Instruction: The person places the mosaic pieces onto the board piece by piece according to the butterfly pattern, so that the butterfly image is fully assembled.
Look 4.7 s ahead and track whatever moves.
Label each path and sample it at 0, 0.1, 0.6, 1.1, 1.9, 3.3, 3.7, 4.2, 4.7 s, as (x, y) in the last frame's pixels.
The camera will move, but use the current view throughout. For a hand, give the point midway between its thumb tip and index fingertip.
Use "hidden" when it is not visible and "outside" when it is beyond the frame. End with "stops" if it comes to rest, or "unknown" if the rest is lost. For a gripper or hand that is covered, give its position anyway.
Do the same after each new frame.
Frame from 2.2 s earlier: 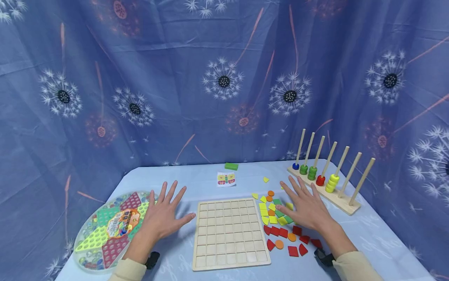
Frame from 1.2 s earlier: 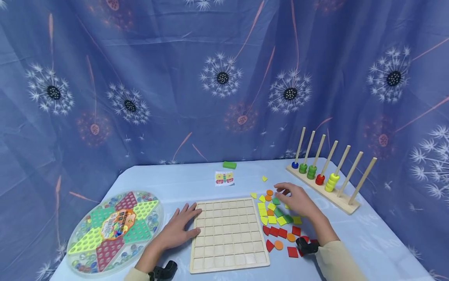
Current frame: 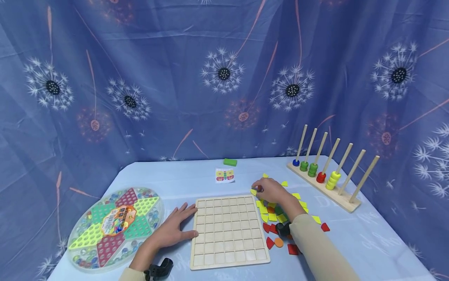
yellow quarter-circle tile: (253, 192) (253, 192) (254, 192) (255, 193) (227, 203) (199, 218) stops
right hand: (254, 193) (252, 193) (254, 195) (256, 196) (229, 205) (200, 220) (206, 211) (239, 202) (259, 207)

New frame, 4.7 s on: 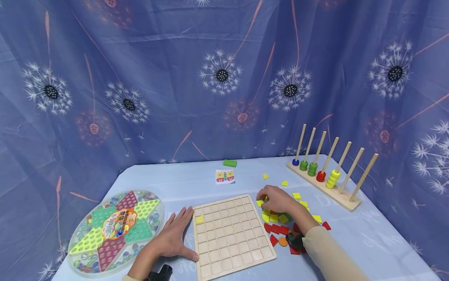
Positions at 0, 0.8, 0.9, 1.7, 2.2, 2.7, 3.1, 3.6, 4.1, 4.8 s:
yellow square tile: (260, 203) (258, 202) (258, 201) (237, 205) (214, 212) (207, 217) stops
right hand: (260, 207) (259, 206) (258, 205) (236, 209) (214, 216) (208, 220) (210, 217) (228, 210) (251, 203) (265, 201)

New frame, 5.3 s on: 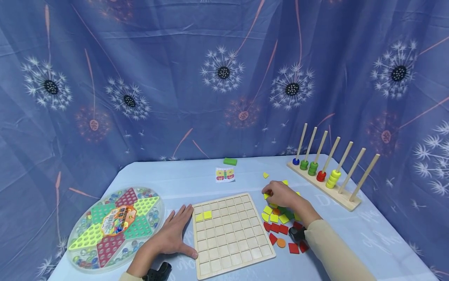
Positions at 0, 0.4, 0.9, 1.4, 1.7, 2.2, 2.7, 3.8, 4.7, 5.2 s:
yellow quarter-circle tile: (266, 196) (263, 197) (245, 199) (225, 206) (215, 211) stops
orange round tile: (271, 187) (271, 187) (271, 187) (271, 187) (271, 187) (271, 187) (271, 187) (270, 186) (256, 189) (232, 200)
right hand: (265, 199) (261, 200) (243, 202) (224, 209) (215, 214) (216, 218) (219, 211) (268, 184) (254, 192) (232, 204)

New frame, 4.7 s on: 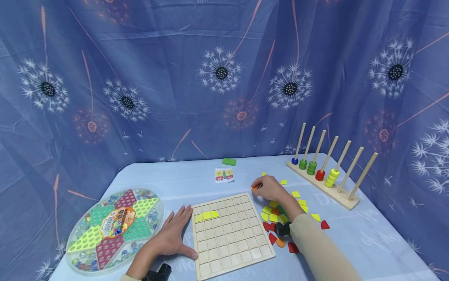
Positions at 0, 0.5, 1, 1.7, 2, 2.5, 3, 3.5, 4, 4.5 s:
orange round tile: (255, 189) (231, 200) (224, 210) stops
yellow quarter-circle tile: (264, 174) (264, 174) (264, 174) (264, 174) (264, 174) (264, 175) (265, 181) (242, 193) (232, 208) (232, 209)
right hand: (253, 192) (231, 204) (221, 215) (226, 206) (243, 189) (265, 176) (266, 183) (244, 195) (232, 209) (233, 208)

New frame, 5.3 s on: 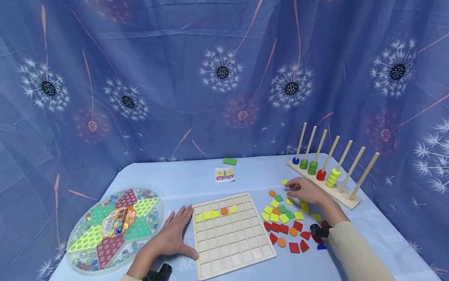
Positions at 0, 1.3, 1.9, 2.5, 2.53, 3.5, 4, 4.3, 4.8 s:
yellow square tile: (295, 194) (263, 195) (241, 206) stops
yellow quarter-circle tile: (284, 182) (284, 182) (284, 182) (284, 182) (284, 182) (281, 187) (269, 190) (252, 197) (247, 204)
right hand: (286, 192) (264, 198) (242, 208) (254, 192) (258, 190) (283, 190) (270, 194) (253, 201) (248, 210)

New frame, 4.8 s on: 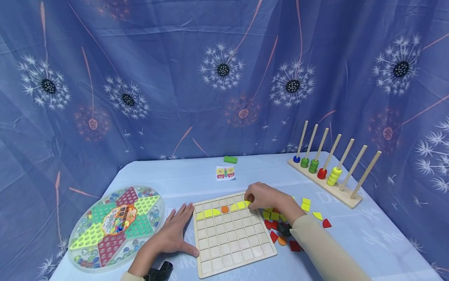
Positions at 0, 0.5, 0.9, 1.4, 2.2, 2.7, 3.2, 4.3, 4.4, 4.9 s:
yellow square tile: (275, 202) (275, 202) (275, 202) (272, 200) (264, 201) (251, 209) stops
right hand: (248, 208) (257, 197) (274, 199) (273, 202) (264, 205) (251, 213) (256, 209) (266, 218) stops

